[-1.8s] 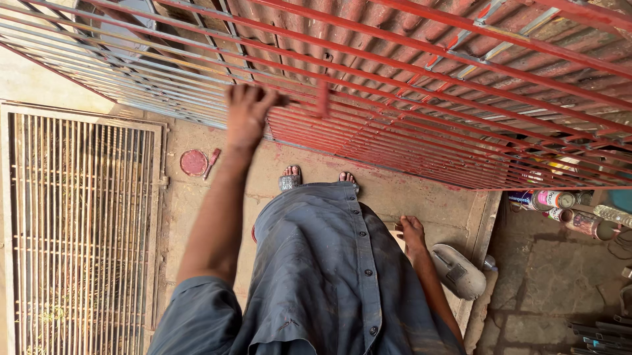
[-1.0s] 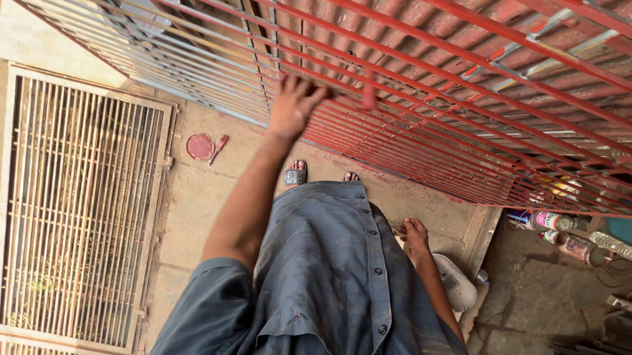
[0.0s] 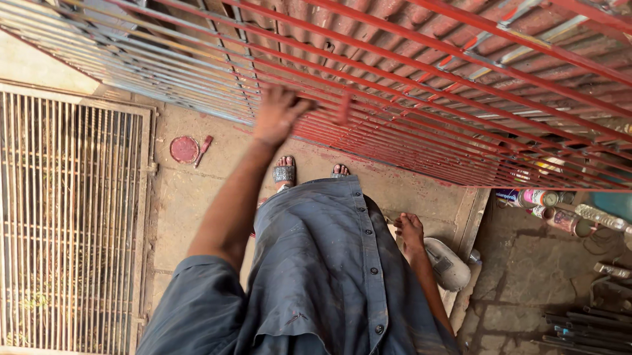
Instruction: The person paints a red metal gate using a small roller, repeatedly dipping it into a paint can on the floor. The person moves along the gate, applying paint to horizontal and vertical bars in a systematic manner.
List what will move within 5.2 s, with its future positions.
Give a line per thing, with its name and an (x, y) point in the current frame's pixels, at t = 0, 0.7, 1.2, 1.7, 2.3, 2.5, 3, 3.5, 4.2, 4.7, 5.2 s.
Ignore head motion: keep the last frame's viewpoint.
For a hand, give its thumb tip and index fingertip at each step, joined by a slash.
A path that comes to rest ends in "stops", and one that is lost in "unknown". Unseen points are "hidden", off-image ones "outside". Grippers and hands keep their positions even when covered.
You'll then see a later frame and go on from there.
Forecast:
small red paint roller: (344, 108) (312, 91) (367, 109) (357, 127) (329, 110) (278, 95) (307, 97) (360, 121) (265, 93) (359, 124) (299, 103)
left hand: (301, 112)/(312, 104) (270, 98)/(281, 92) (331, 109)/(342, 102) (312, 134)/(323, 124) (292, 109)/(302, 107) (240, 92)/(246, 95) (275, 100)/(281, 95) (330, 129)/(337, 119) (235, 97)/(240, 96) (339, 131)/(342, 121) (262, 106)/(271, 101)
right hand: (401, 206)/(398, 208) (396, 210)/(393, 211) (398, 218)/(396, 219) (399, 225)/(396, 226) (397, 224)/(395, 224) (398, 221)/(396, 222) (398, 215)/(396, 217) (395, 214)/(394, 213) (394, 215)/(391, 219) (388, 219)/(387, 218) (389, 239)/(387, 239)

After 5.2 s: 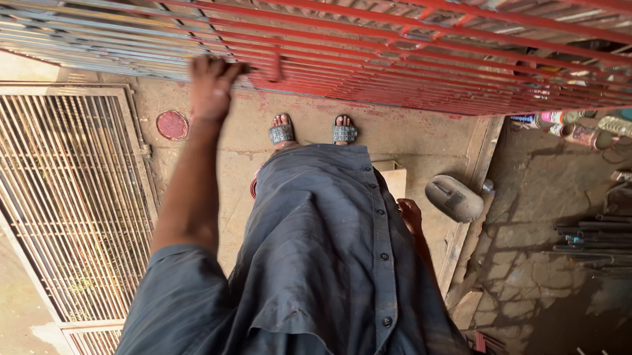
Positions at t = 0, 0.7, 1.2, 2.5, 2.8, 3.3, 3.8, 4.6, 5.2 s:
small red paint roller: (276, 63) (317, 107) (277, 100) (336, 132) (339, 119) (442, 127) (567, 116) (578, 93) (578, 101)
left hand: (234, 75)/(243, 67) (272, 135)/(269, 128) (259, 146)/(255, 141) (296, 166)/(296, 149) (299, 159)/(299, 143) (389, 167)/(391, 150) (500, 134)/(516, 119) (504, 105)/(541, 95) (503, 104)/(527, 97)
right hand: (398, 193)/(395, 193) (406, 177)/(404, 177) (412, 168)/(409, 171) (377, 213)/(374, 215) (381, 216)/(377, 218) (417, 190)/(414, 191) (454, 193)/(449, 193) (432, 214)/(426, 213) (449, 205)/(443, 203)

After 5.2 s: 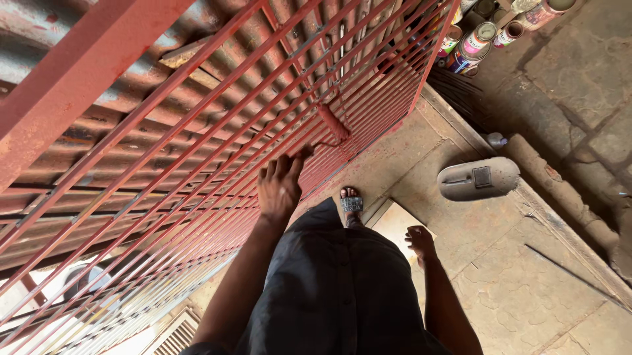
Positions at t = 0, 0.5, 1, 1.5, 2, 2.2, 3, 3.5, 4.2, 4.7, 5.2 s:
small red paint roller: (333, 122) (338, 98) (339, 94) (336, 88) (339, 83) (332, 89) (335, 68) (329, 44) (328, 60) (325, 15) (325, 8)
left hand: (285, 176)/(297, 157) (296, 156)/(306, 135) (300, 146)/(308, 129) (290, 153)/(300, 134) (292, 142)/(304, 127) (269, 161)/(281, 138) (283, 137)/(298, 114) (270, 136)/(287, 104) (258, 143)/(269, 123) (264, 123)/(274, 86) (269, 127)/(269, 83)
right hand: (407, 225)/(405, 225) (405, 222)/(404, 223) (406, 219)/(405, 221) (405, 210)/(404, 210) (404, 213)/(403, 213) (407, 213)/(405, 213) (411, 209)/(409, 210) stops

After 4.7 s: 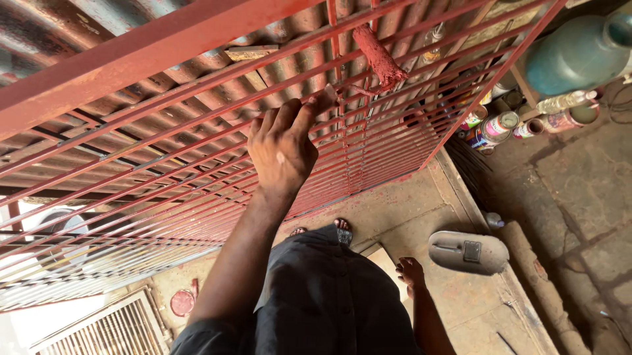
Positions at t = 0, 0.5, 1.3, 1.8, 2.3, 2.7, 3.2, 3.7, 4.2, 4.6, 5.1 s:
small red paint roller: (378, 57) (380, 52) (368, 73) (371, 85) (357, 80) (373, 96) (326, 95) (331, 91) (335, 111) (313, 68) (311, 62)
left hand: (297, 127)/(317, 99) (300, 132)/(314, 96) (294, 133)/(311, 113) (301, 138)/(315, 117) (281, 138)/(295, 121) (289, 149)/(303, 131) (264, 152)/(274, 129) (271, 144)/(284, 120) (265, 168)/(276, 136) (265, 138)/(269, 102) (270, 134)/(270, 110)

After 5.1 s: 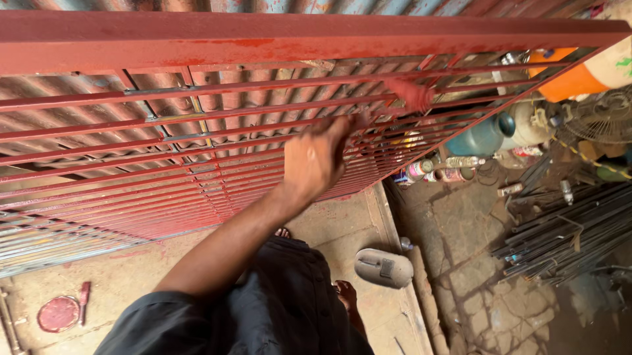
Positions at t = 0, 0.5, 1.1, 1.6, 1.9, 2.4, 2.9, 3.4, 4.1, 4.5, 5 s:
small red paint roller: (409, 95) (415, 90) (432, 88) (433, 99) (466, 94) (464, 83) (439, 120) (362, 149) (363, 147) (374, 138) (376, 137)
left hand: (338, 141)/(349, 120) (329, 146)/(348, 118) (357, 130)/(375, 106) (353, 141)/(370, 119) (377, 141)/(394, 117) (387, 119)/(401, 97) (351, 163)/(375, 141) (296, 180)/(314, 162) (307, 173)/(324, 159) (308, 177)/(327, 154) (310, 170)/(330, 149)

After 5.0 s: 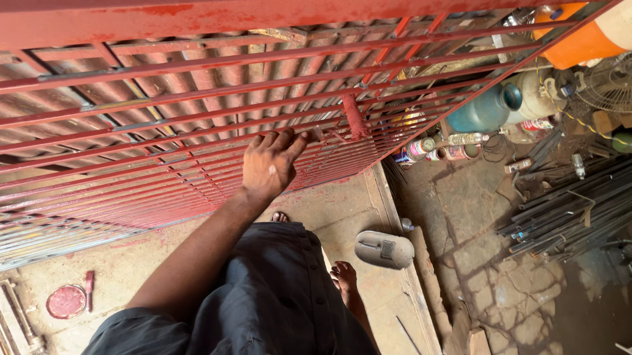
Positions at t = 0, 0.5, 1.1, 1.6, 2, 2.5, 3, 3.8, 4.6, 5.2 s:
small red paint roller: (354, 117) (357, 114) (380, 114) (383, 114) (389, 111) (382, 115) (377, 109) (392, 107) (413, 102) (394, 117)
left hand: (284, 156)/(305, 133) (286, 154)/(306, 131) (319, 146)/(337, 130) (322, 144)/(339, 122) (320, 151)/(338, 130) (311, 159)/(317, 147) (304, 156)/(322, 133) (319, 152)/(338, 130) (337, 151)/(360, 125) (329, 160)/(347, 137)
right hand: (335, 257)/(333, 257) (333, 258)/(331, 259) (336, 260)/(334, 260) (335, 263)/(333, 263) (337, 261)/(334, 261) (338, 266)/(335, 266) (345, 257)/(342, 257) (352, 247)/(349, 247) (349, 259)/(346, 259) (352, 249)/(349, 249)

